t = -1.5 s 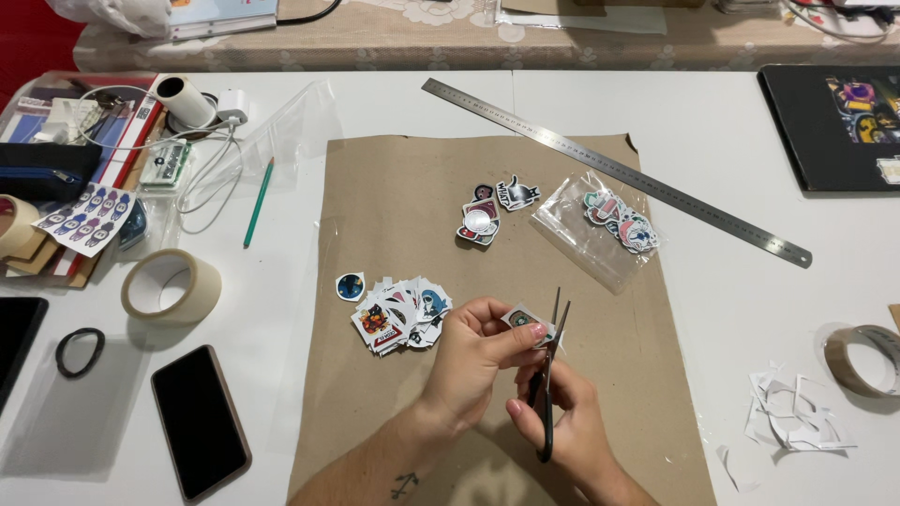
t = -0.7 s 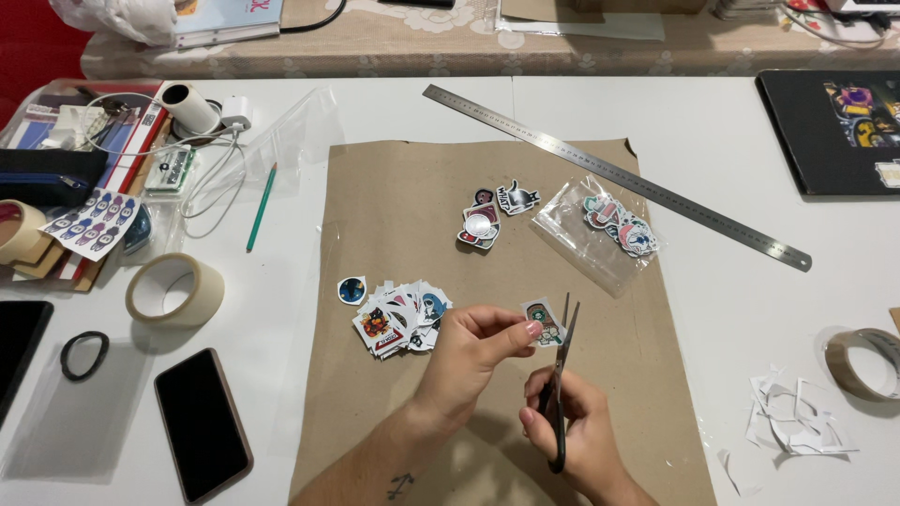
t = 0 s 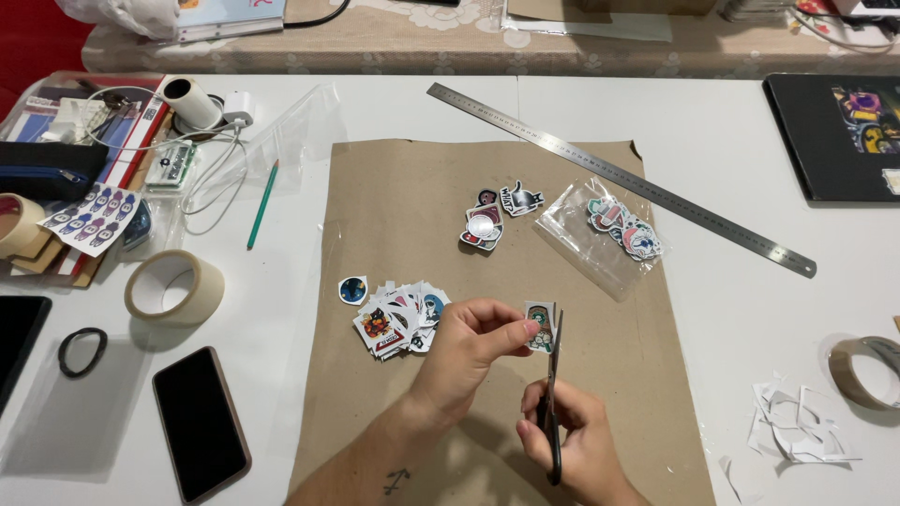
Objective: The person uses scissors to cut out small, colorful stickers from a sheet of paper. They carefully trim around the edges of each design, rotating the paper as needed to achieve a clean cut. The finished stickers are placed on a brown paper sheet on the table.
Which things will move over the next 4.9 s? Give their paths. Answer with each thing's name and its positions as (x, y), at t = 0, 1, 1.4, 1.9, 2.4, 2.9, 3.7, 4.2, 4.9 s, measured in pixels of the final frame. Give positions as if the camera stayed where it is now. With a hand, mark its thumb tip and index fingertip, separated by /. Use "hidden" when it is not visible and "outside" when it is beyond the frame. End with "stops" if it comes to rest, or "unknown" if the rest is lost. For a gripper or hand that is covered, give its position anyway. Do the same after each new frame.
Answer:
small green and grey sticker: (540, 326) (539, 336) (536, 334) (531, 333) (534, 344) (534, 347) (534, 353) (535, 356) (537, 363)
left hand: (537, 326)/(532, 326) (540, 337)/(534, 339) (537, 334)/(533, 336) (533, 328)/(534, 327) (536, 333)/(532, 338) (537, 338)/(533, 343) (538, 344)/(536, 346) (541, 345)/(535, 349) (544, 353)/(540, 357)

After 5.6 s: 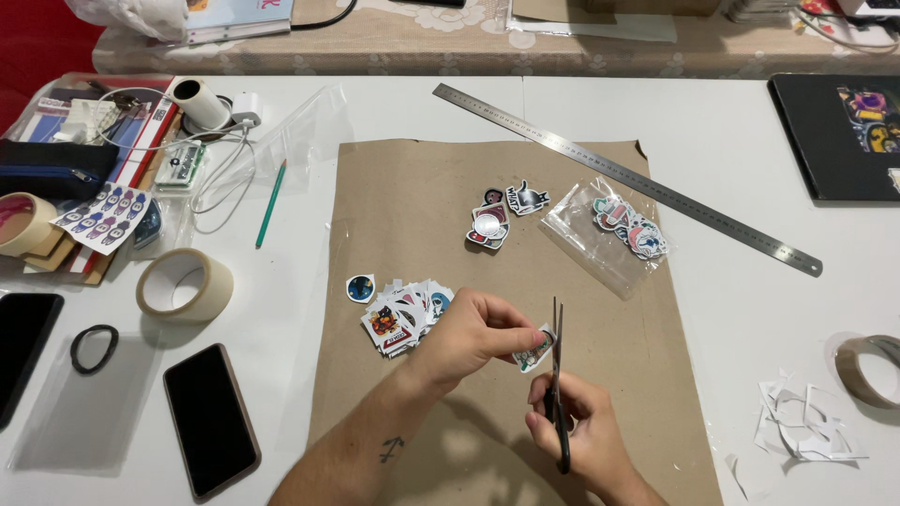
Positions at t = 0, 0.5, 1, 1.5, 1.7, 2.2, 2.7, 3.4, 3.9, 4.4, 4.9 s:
black-handled scissors: (557, 378) (552, 380) (564, 375) (565, 375) (563, 374) (561, 375) (560, 376) (557, 378) (554, 377) (557, 366) (577, 357)
small green and grey sticker: (534, 349) (527, 341) (543, 331) (544, 334) (542, 332) (537, 326) (537, 333) (535, 323) (534, 322) (489, 260) (494, 221)
left hand: (545, 336)/(541, 338) (540, 331)/(537, 333) (559, 336)/(563, 318) (560, 340)/(563, 332) (560, 338)/(562, 331) (557, 331)/(558, 327) (558, 340)/(559, 329) (556, 331)/(542, 343) (553, 330)/(527, 345) (506, 267)/(500, 263) (509, 237)/(492, 193)
right hand: (527, 417)/(536, 409) (523, 418)/(532, 414) (529, 414)/(537, 408) (530, 413)/(540, 407) (529, 412)/(539, 406) (527, 414)/(538, 410) (527, 416)/(536, 410) (525, 417)/(534, 411) (524, 417)/(533, 411) (530, 405)/(536, 403) (553, 394)/(554, 389)

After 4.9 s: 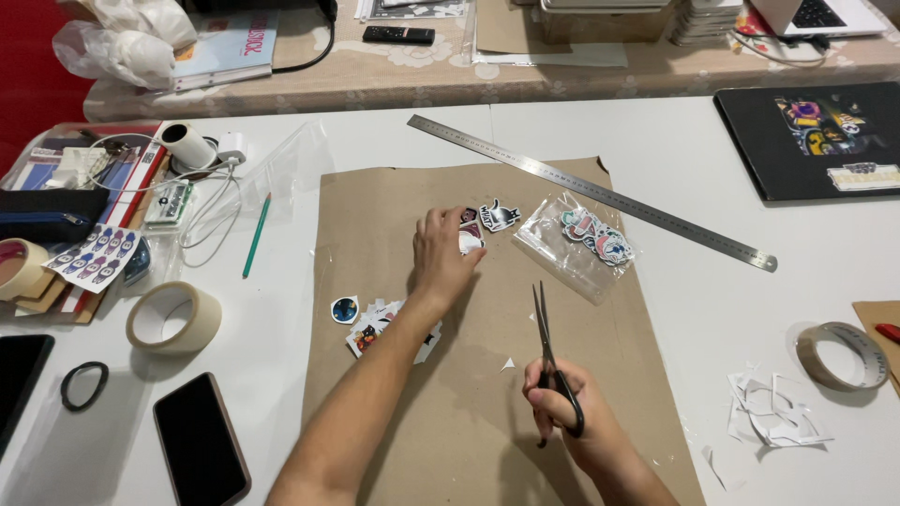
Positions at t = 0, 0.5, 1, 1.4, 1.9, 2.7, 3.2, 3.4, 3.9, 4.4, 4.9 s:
black-handled scissors: (548, 358) (546, 376) (449, 421) (411, 347) (431, 353) (459, 373) (472, 381) (462, 374) (475, 376) (495, 372) (516, 355)
left hand: (483, 250)/(464, 210) (495, 342)/(520, 330) (452, 410)/(458, 429) (402, 326)/(412, 336) (421, 329)/(436, 339) (459, 351)/(472, 366) (472, 359)/(486, 375) (453, 351)/(469, 357) (464, 362)/(478, 365) (423, 337)/(439, 316) (349, 312)/(334, 295)
right hand: (528, 396)/(530, 391) (567, 390)/(530, 404) (452, 492)/(466, 464) (422, 500)/(428, 419) (681, 379)/(740, 344) unknown

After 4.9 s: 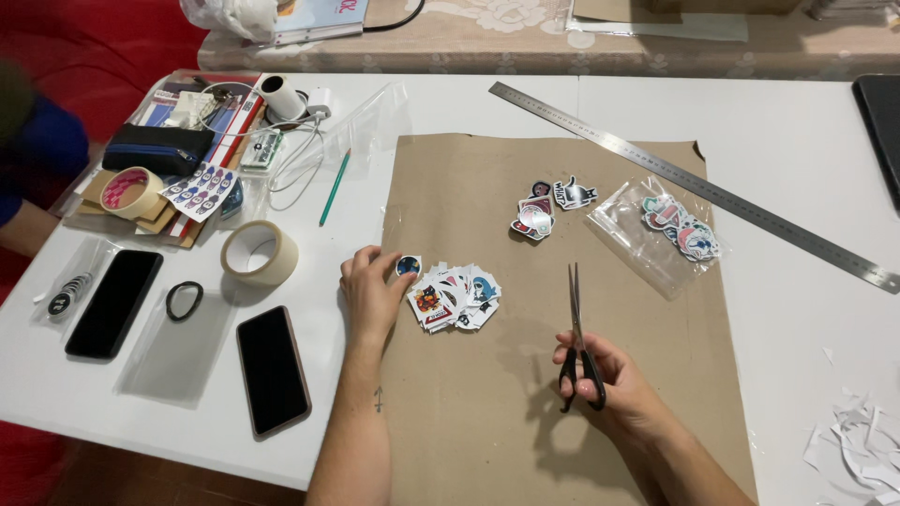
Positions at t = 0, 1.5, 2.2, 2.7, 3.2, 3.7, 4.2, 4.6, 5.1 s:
black-handled scissors: (578, 340) (609, 332) (619, 348) (611, 344) (612, 342) (613, 340) stops
round blue sticker: (408, 266) (565, 335) (589, 306) (584, 307) (587, 309) (588, 308) (588, 307) (585, 304) (582, 300)
left hand: (413, 274)/(401, 256) (584, 331)/(580, 332) (600, 300)/(598, 305) (593, 301)/(593, 307) (595, 300)/(595, 309) (596, 298)/(597, 310) (595, 297)/(595, 309) stops
right hand: (581, 388)/(560, 339) (569, 355)/(586, 340) (565, 394)/(583, 380) (557, 389)/(580, 377) (557, 389)/(569, 363) (558, 384)/(576, 367) stops

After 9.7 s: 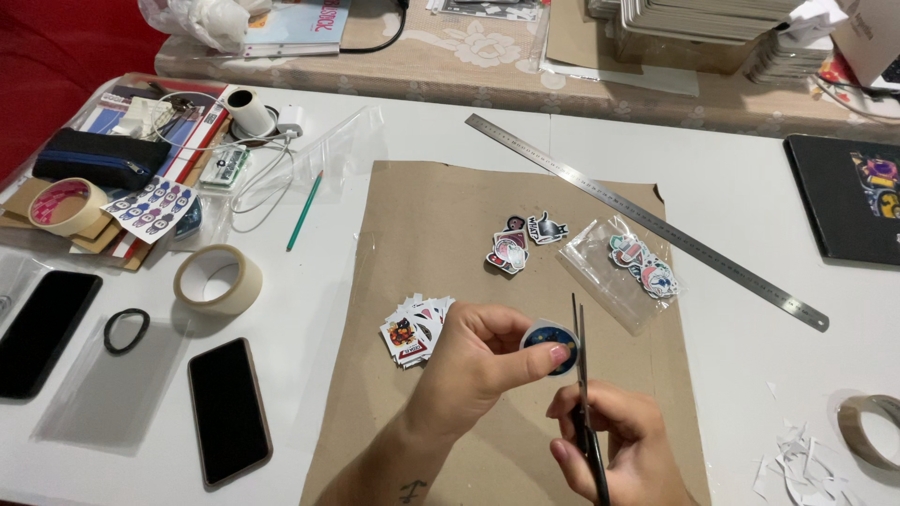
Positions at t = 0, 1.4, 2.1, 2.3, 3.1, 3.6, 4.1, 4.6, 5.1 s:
left hand: (567, 354)/(562, 355) (557, 333)/(562, 332) (564, 345)/(565, 347) (566, 343)/(565, 348) (563, 348)/(568, 340) (566, 353)/(551, 361) (565, 350)/(565, 352) (559, 339)/(558, 337) (570, 353)/(569, 350)

